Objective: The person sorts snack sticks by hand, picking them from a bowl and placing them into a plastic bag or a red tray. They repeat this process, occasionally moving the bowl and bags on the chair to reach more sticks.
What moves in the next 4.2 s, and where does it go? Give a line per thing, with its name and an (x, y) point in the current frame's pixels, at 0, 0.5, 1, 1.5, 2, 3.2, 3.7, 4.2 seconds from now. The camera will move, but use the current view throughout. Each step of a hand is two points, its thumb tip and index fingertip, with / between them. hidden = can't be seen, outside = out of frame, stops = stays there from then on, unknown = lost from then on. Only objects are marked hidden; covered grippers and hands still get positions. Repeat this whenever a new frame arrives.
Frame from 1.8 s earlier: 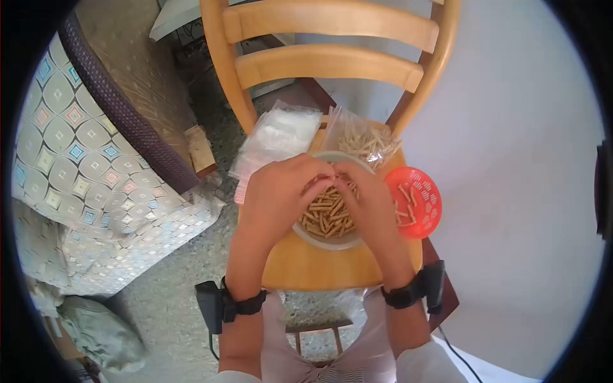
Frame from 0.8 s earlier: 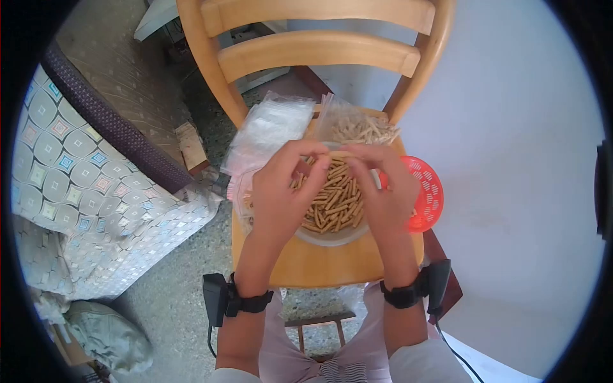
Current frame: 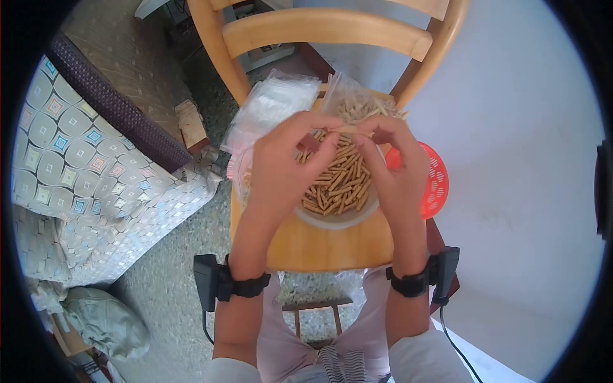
tan snack stick: hidden hidden hidden hidden hidden (316, 145) (315, 144) (303, 152)
left hand: (334, 141)/(333, 126) (246, 161)/(237, 154) (240, 158)/(248, 143) (279, 155)/(286, 148) (291, 147)/(292, 143) (311, 150)/(309, 135) (298, 145)/(305, 133) (300, 150)/(293, 138)
right hand: (356, 139)/(358, 127) (317, 197)/(317, 177) (316, 193)/(315, 182) (321, 180)/(321, 167) (315, 181)/(309, 167) (323, 156)/(323, 142) (331, 153)/(323, 138) (320, 164)/(324, 160)

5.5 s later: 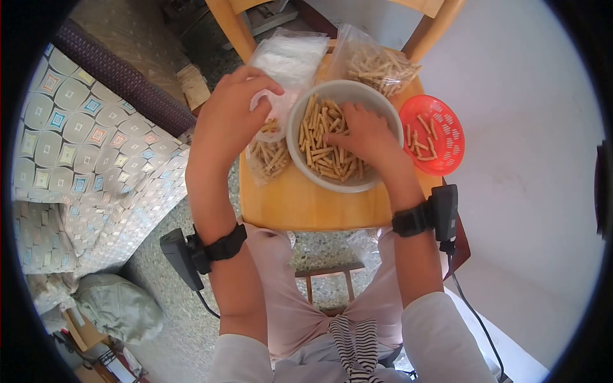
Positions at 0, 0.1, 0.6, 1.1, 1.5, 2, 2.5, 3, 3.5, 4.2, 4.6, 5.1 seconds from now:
tan snack stick: hidden hidden hidden (343, 120) (344, 110) (353, 103) (363, 104) (345, 93) (341, 82) (277, 125) hidden hidden
tan snack stick: hidden hidden hidden hidden hidden hidden hidden hidden hidden hidden (341, 116) (331, 100)
left hand: (261, 101)/(273, 91) (270, 99)/(284, 90) (298, 103)/(314, 96) (330, 130)/(324, 116) (335, 122)/(327, 108) (347, 109)/(344, 97) (351, 107)/(353, 93) (331, 100)/(334, 83) (323, 80)/(319, 66) (268, 122)/(259, 115) (267, 120)/(263, 109) (314, 109)/(318, 91)
right hand: (329, 137)/(344, 109) (326, 150)/(338, 119) (335, 149)/(332, 121) (350, 132)/(343, 116) (351, 117)/(348, 105) (353, 112)/(359, 98) (352, 107)/(359, 97) (348, 101)/(348, 73) (347, 103)/(361, 87) (335, 156)/(329, 132) (344, 125)/(341, 115) (341, 106)/(345, 100)

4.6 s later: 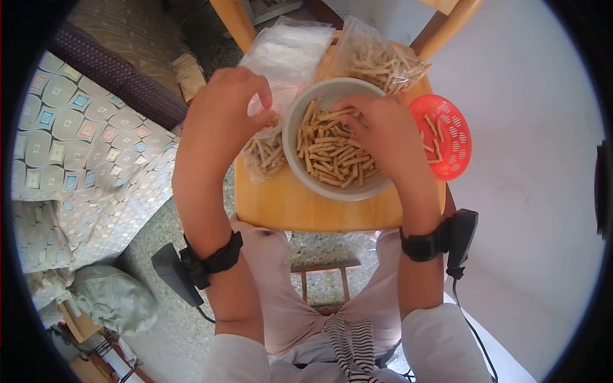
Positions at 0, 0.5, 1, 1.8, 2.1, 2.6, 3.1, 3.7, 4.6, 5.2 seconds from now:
tan snack stick: (343, 112) (333, 95) (333, 84) (349, 90) (340, 77) (330, 75) (268, 119) hidden hidden hidden
tan snack stick: hidden hidden hidden hidden hidden hidden hidden (362, 83) (344, 74) (353, 85)
left hand: (264, 114)/(259, 103) (314, 104)/(319, 85) (324, 92)/(326, 78) (357, 101)/(356, 81) (352, 87)/(351, 77) (334, 70)/(324, 70) (264, 110)/(261, 102) (316, 101)/(315, 82) (334, 81)/(329, 66) (347, 89)/(355, 76)
right hand: (345, 121)/(343, 111) (344, 101)/(348, 95) (343, 91)/(350, 84) (350, 93)/(355, 81) (353, 93)/(357, 80) (350, 104)/(347, 94) (349, 149)/(343, 134) (360, 89)/(357, 81) (371, 77)/(365, 63) (362, 89)/(361, 79)

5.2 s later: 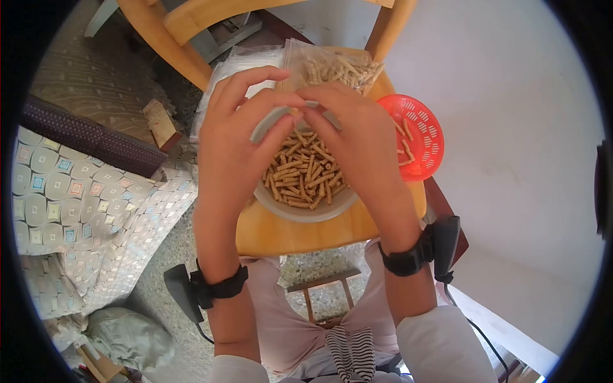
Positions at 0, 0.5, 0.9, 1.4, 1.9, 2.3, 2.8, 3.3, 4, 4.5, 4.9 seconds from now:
tan snack stick: (295, 112) (292, 109) (275, 108) (231, 151) hidden hidden hidden hidden hidden hidden hidden
tan snack stick: hidden hidden hidden hidden hidden hidden (293, 146) (286, 136) (295, 137) (303, 137) (298, 105)
left hand: (289, 118)/(293, 103) (286, 116)/(284, 103) (261, 112)/(254, 103) (220, 139)/(215, 132) (224, 157)/(228, 141) (228, 144)/(236, 133) (265, 138)/(266, 125) (277, 142)/(275, 124) (295, 140)/(292, 115) (298, 150)/(293, 132) (287, 137)/(281, 115)
right hand: (304, 113)/(303, 104) (295, 120)/(300, 106) (295, 131)/(301, 122) (284, 185)/(271, 157) (299, 189)/(281, 162) (292, 178)/(287, 156) (298, 159)/(295, 143) (286, 146)/(295, 131) (276, 143)/(285, 136) (296, 136)/(293, 120) (302, 113)/(300, 99)

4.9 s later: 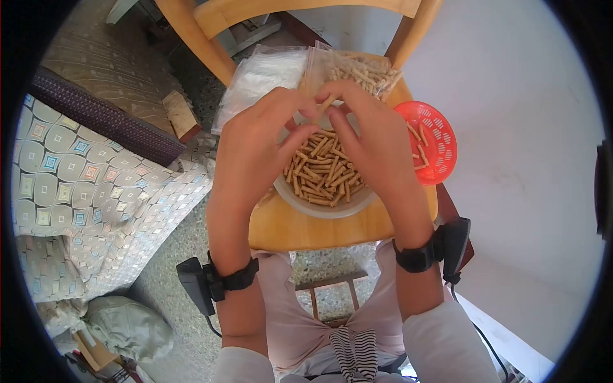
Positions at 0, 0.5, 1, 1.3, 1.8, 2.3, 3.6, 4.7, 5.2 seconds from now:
tan snack stick: (326, 104) (304, 103) (289, 108) (261, 130) hidden hidden hidden hidden hidden
small clear bag partly filled with sticks: (255, 178) (255, 178) (255, 178) (255, 178) (255, 179) (255, 183) (252, 192) stops
left hand: (313, 134)/(309, 113) (295, 111)/(293, 96) (274, 107)/(274, 97) (249, 137)/(248, 130) (265, 156)/(254, 146) (257, 153)/(258, 147) (229, 171)/(240, 157) (313, 176)/(311, 170) (307, 179)/(310, 175)
right hand: (329, 112)/(328, 98) (319, 121)/(314, 108) (311, 136)/(312, 115) (316, 184)/(314, 169) (312, 178)/(317, 174) (312, 186)/(310, 170) (279, 167)/(271, 141) (341, 177)/(338, 161) (317, 177)/(319, 166)

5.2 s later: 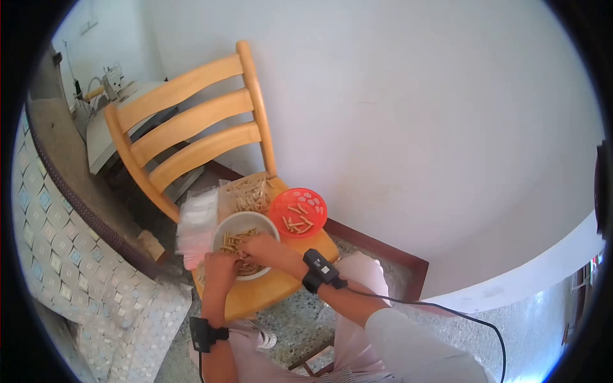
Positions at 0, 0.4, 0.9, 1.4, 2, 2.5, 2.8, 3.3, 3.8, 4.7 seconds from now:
tan snack stick: hidden (234, 249) (234, 233) (234, 232) (195, 248) hidden hidden hidden hidden hidden
left hand: (240, 266)/(241, 263) (229, 253)/(228, 250) (230, 241)/(229, 232) (228, 240)/(226, 235) (194, 253)/(194, 243) (201, 260)/(198, 255) (206, 259)/(201, 253) (227, 245)/(222, 238) (219, 244)/(216, 236) (208, 256)/(205, 252)
right hand: (246, 263)/(245, 256) (245, 255)/(243, 248) (241, 236)/(241, 230) (237, 234)/(236, 228) (245, 249)/(241, 239) (242, 254)/(241, 252) (249, 247)/(247, 242) (228, 232)/(223, 219) (224, 244)/(220, 235) (245, 262)/(242, 254)

